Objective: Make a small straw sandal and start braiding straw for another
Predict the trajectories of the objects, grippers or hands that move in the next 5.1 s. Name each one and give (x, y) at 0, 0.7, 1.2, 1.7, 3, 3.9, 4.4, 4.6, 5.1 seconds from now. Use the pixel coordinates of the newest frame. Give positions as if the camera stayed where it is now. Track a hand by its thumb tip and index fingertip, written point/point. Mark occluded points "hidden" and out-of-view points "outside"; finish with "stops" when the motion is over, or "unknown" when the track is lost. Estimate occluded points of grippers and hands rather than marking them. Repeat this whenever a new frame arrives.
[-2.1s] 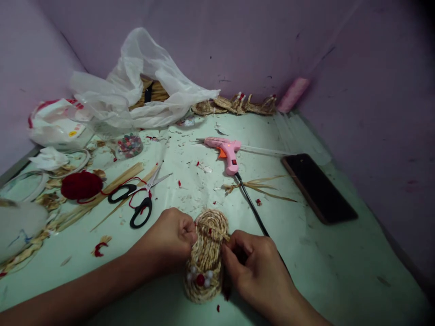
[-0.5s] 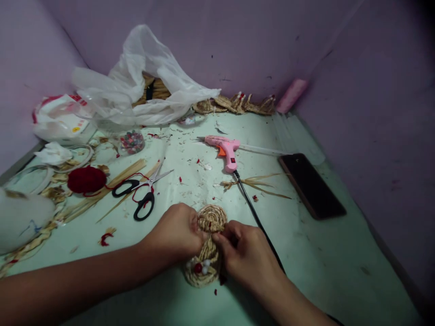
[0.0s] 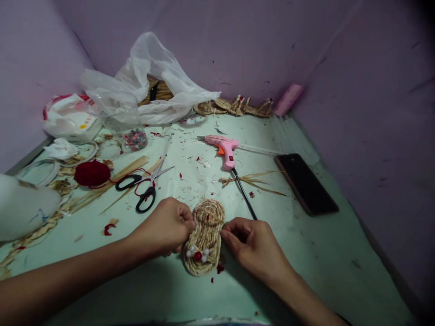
small straw sandal with beads: (205, 237) (205, 238) (205, 239) (206, 239) (207, 217) (204, 216) (199, 221) stops
left hand: (196, 226)/(191, 235) (192, 223)/(187, 231) (192, 221)/(183, 225) (190, 217)/(184, 225) (206, 246)/(197, 213) (197, 235)/(200, 221) (198, 242)/(196, 193) (153, 186)/(153, 178) (158, 212)/(167, 200)
right hand: (223, 232)/(222, 241) (226, 233)/(222, 239) (225, 230)/(224, 237) (223, 228)/(222, 236) (217, 231)/(206, 185) (212, 231)/(202, 191) (229, 241)/(225, 180) (260, 177)/(261, 158) (250, 181)/(250, 173)

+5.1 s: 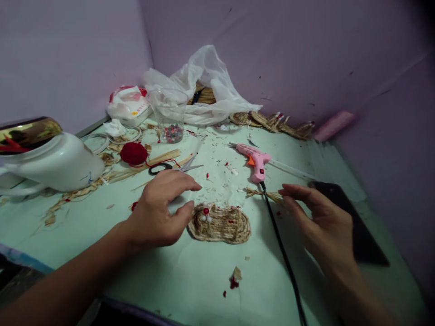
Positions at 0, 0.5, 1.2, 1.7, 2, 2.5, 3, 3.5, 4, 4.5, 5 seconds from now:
pink hot glue gun: (256, 158) (256, 158) (291, 162) (316, 245) (298, 245) (286, 240) (283, 242) (310, 237) (297, 194) (311, 242) (293, 240)
left hand: (190, 201)/(199, 192) (213, 195)/(210, 202) (217, 209)/(217, 210) (218, 210)/(218, 212) (220, 212)/(218, 213) (220, 212)/(220, 215) (222, 214)/(219, 214) (224, 207)/(218, 212) (218, 210)/(213, 206) (214, 249)/(220, 218) (213, 248)/(219, 223)
right hand: (285, 197)/(284, 189) (261, 162)/(270, 182) (281, 191)/(279, 185) (316, 263)/(301, 252) (301, 264)/(286, 250) (288, 261)/(279, 249) (285, 261)/(276, 250) (308, 261)/(297, 247) (299, 214)/(292, 213) (302, 264)/(292, 250) (289, 266)/(285, 249)

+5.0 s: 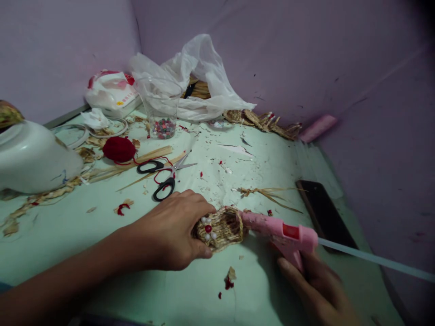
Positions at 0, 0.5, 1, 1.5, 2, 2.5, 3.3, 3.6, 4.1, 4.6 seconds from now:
small straw sandal with beads: (218, 229) (219, 229) (219, 229) (220, 229) (218, 230) (224, 228) stops
pink hot glue gun: (283, 236) (281, 237) (285, 233) (280, 185) (268, 184) stops
left hand: (209, 251)/(214, 224) (210, 250)/(216, 223) (209, 252)/(216, 223) (201, 240)/(213, 216) (204, 250)/(223, 219) (211, 239)/(220, 222) (215, 246)/(217, 236) (214, 242)/(218, 231) stops
right hand: (281, 263)/(276, 246) (279, 263)/(275, 257) (283, 256)/(276, 245) (281, 203)/(277, 200) (238, 253)/(253, 203) (229, 249)/(245, 206) (231, 247)/(244, 208) (230, 247)/(242, 210) (229, 245)/(239, 210) (229, 247)/(239, 203)

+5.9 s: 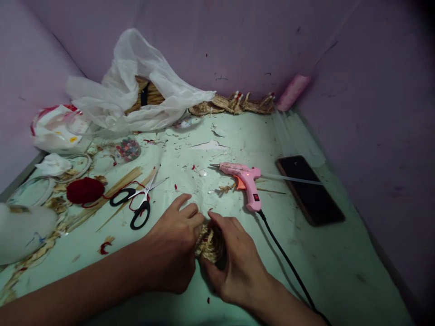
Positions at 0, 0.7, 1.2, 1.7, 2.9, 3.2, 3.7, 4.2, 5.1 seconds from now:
small straw sandal with beads: (203, 241) (204, 241) (204, 241) (204, 242) (205, 242) (205, 242) (199, 237) (193, 241) (194, 233)
left hand: (195, 256)/(201, 245) (195, 257)/(200, 246) (195, 257)/(201, 246) (195, 258)/(201, 245) (195, 256)/(203, 242) (193, 258)/(202, 243) (163, 231)/(159, 202) (176, 239)/(170, 259) (188, 231)/(175, 248)
right hand: (209, 257)/(209, 216) (209, 257)/(209, 217) (208, 256)/(208, 218) (208, 257)/(208, 220) (208, 255)/(207, 219) (207, 258)/(207, 221) (200, 258)/(215, 218) (217, 239)/(204, 238) (212, 236)/(209, 245)

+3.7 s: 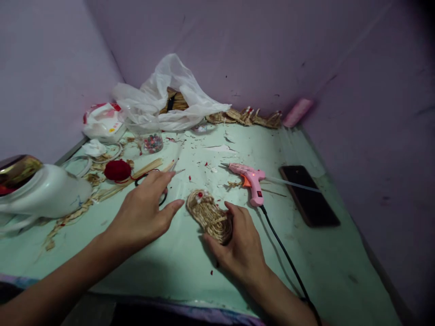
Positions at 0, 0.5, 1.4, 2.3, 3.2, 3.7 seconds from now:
pink hot glue gun: (251, 176) (251, 176) (251, 176) (251, 176) (280, 169) (254, 223)
left hand: (183, 203)/(180, 182) (189, 216)/(183, 231) (198, 213)/(187, 224) (191, 205)/(181, 209) (201, 207)/(197, 190) (197, 208)/(195, 191)
right hand: (207, 235)/(223, 203) (223, 219)/(212, 219) (219, 218)/(216, 225) (245, 196)/(245, 203) (265, 190)/(267, 179) (259, 241)/(249, 229)

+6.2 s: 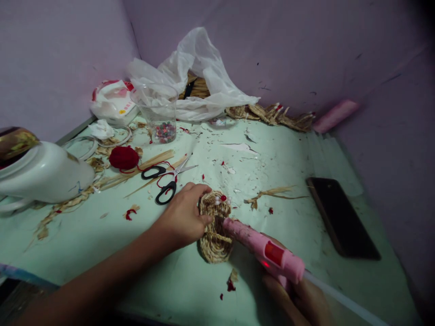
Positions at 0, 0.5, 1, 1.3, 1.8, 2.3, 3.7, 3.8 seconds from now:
small straw sandal with beads: (215, 226) (215, 227) (216, 229) (220, 236) (220, 236) (223, 232) (228, 235) (227, 234)
pink hot glue gun: (267, 253) (272, 217) (276, 184) (278, 165) (250, 150) stops
left hand: (209, 216)/(212, 196) (207, 216)/(212, 196) (203, 219)/(211, 198) (192, 222)/(193, 214) (184, 213)/(205, 198) (200, 227)/(229, 201) (217, 237)/(224, 224) (218, 236)/(224, 226)

